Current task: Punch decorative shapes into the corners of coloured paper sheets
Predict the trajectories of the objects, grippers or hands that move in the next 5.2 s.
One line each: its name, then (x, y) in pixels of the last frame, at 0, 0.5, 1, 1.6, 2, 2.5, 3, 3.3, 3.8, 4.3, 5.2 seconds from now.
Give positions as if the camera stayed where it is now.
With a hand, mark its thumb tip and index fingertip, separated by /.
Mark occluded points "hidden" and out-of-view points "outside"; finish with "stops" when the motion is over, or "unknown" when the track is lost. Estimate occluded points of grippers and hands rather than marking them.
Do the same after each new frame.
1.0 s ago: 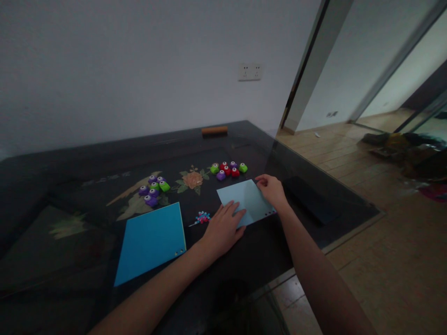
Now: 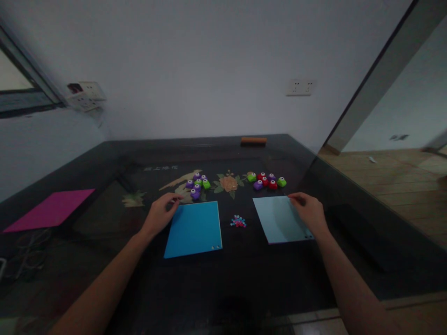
bright blue paper sheet: (196, 228) (196, 228) (196, 228) (196, 228) (196, 227) (195, 225) (195, 206) (193, 194) (196, 184) (230, 172) (242, 182)
left hand: (178, 203)/(183, 200) (180, 205)/(185, 200) (184, 209)/(186, 205) (189, 216)/(188, 204) (184, 209)/(187, 204) (182, 203)/(182, 202) (184, 202)/(184, 204) (181, 199)/(181, 204) (178, 196)/(183, 200) (195, 214)/(197, 203) (188, 204)/(188, 197)
right hand: (292, 200)/(288, 198) (281, 196)/(277, 192) (212, 213)/(211, 199) (210, 216)/(208, 201) (211, 215)/(209, 201) (212, 203)/(209, 199) (217, 189)/(216, 186) (214, 186)/(214, 186) (212, 193)/(216, 196) (237, 189)/(240, 188) (248, 193)/(248, 187)

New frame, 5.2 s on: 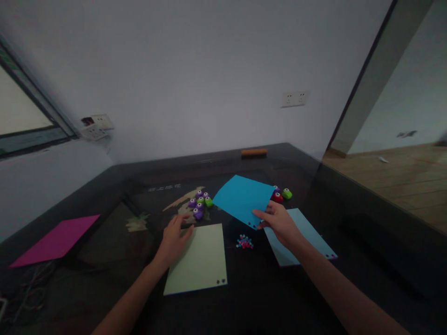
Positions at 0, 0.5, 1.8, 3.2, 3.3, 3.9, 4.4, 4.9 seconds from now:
bright blue paper sheet: (244, 199) (243, 203) (247, 203) (248, 186) (251, 184) (248, 185) (245, 187) (237, 191)
purple craft punch: (198, 213) (197, 211) (228, 218) (237, 222) (236, 223) stops
left hand: (191, 225)/(191, 217) (201, 214)/(194, 211) (231, 215)/(231, 211) (241, 225)/(240, 219) (240, 225)/(239, 220) (246, 232)/(243, 222) (247, 234)/(243, 223) (244, 228)/(243, 223)
right hand: (251, 210)/(251, 203) (251, 209)/(250, 204) (259, 210)/(257, 202) (253, 206)/(257, 211) (254, 206)/(258, 211) (252, 208)/(257, 214) (251, 209)/(253, 212) (247, 213)/(247, 214)

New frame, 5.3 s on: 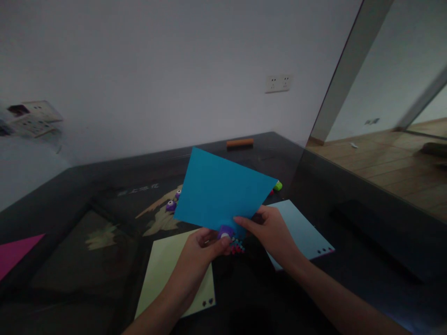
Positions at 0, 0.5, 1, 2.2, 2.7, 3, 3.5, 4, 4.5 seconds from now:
bright blue paper sheet: (221, 191) (223, 191) (224, 188) hidden hidden hidden (219, 192) (218, 196) (217, 200)

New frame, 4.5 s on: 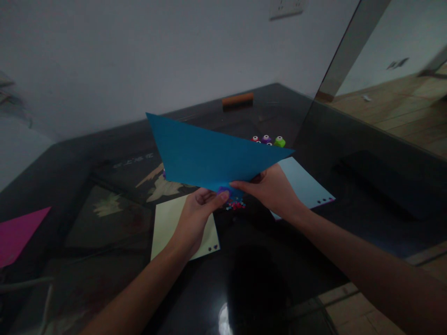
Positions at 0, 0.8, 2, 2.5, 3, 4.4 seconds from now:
bright blue paper sheet: (212, 157) (218, 149) (222, 149) (226, 140) (235, 131) (242, 127)
purple craft punch: (224, 193) (224, 194) (226, 194) (228, 196) (230, 203) (223, 199)
left hand: (229, 192)/(230, 185) (230, 193)/(231, 186) (231, 193)/(233, 187) (236, 200)/(232, 187) (237, 214)/(236, 190) (226, 203)/(229, 189)
right hand: (230, 183)/(240, 177) (231, 184)/(249, 188) (232, 182)/(249, 184) (235, 177)/(252, 180) (241, 170)/(248, 167) (249, 156)/(255, 159)

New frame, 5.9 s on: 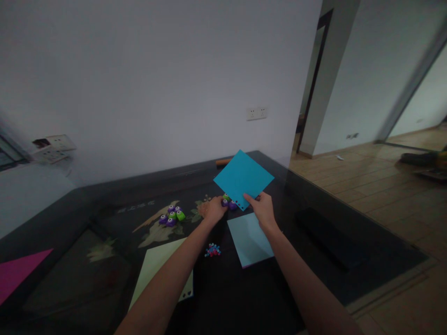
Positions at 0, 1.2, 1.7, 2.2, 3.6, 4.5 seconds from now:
bright blue paper sheet: (243, 178) (219, 199) (225, 200) (252, 223) (256, 235) (255, 236)
left hand: (227, 207)/(225, 203) (201, 205)/(200, 207) (207, 207)/(206, 207) (235, 227)/(228, 224) (239, 242)/(240, 242) (237, 240)/(239, 238)
right hand: (243, 194)/(247, 197) (235, 202)/(236, 201) (244, 199)/(247, 192) (268, 216)/(269, 209) (271, 229)/(268, 217) (272, 224)/(269, 217)

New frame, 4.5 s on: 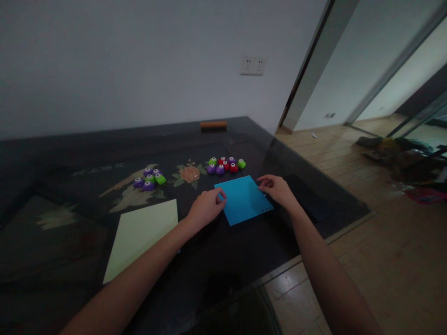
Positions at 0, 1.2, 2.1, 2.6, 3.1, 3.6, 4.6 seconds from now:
left hand: (225, 202)/(227, 200) (242, 222)/(247, 211) (242, 222)/(246, 211) (243, 222)/(246, 209) (178, 196)/(187, 191) (117, 210)/(126, 205) (143, 230)/(140, 208)
right hand: (259, 188)/(256, 181) (233, 181)/(232, 179) (254, 172)/(248, 172) (254, 171)/(249, 171) (255, 169)/(251, 169) (239, 167)/(236, 165) (167, 224)/(170, 200)

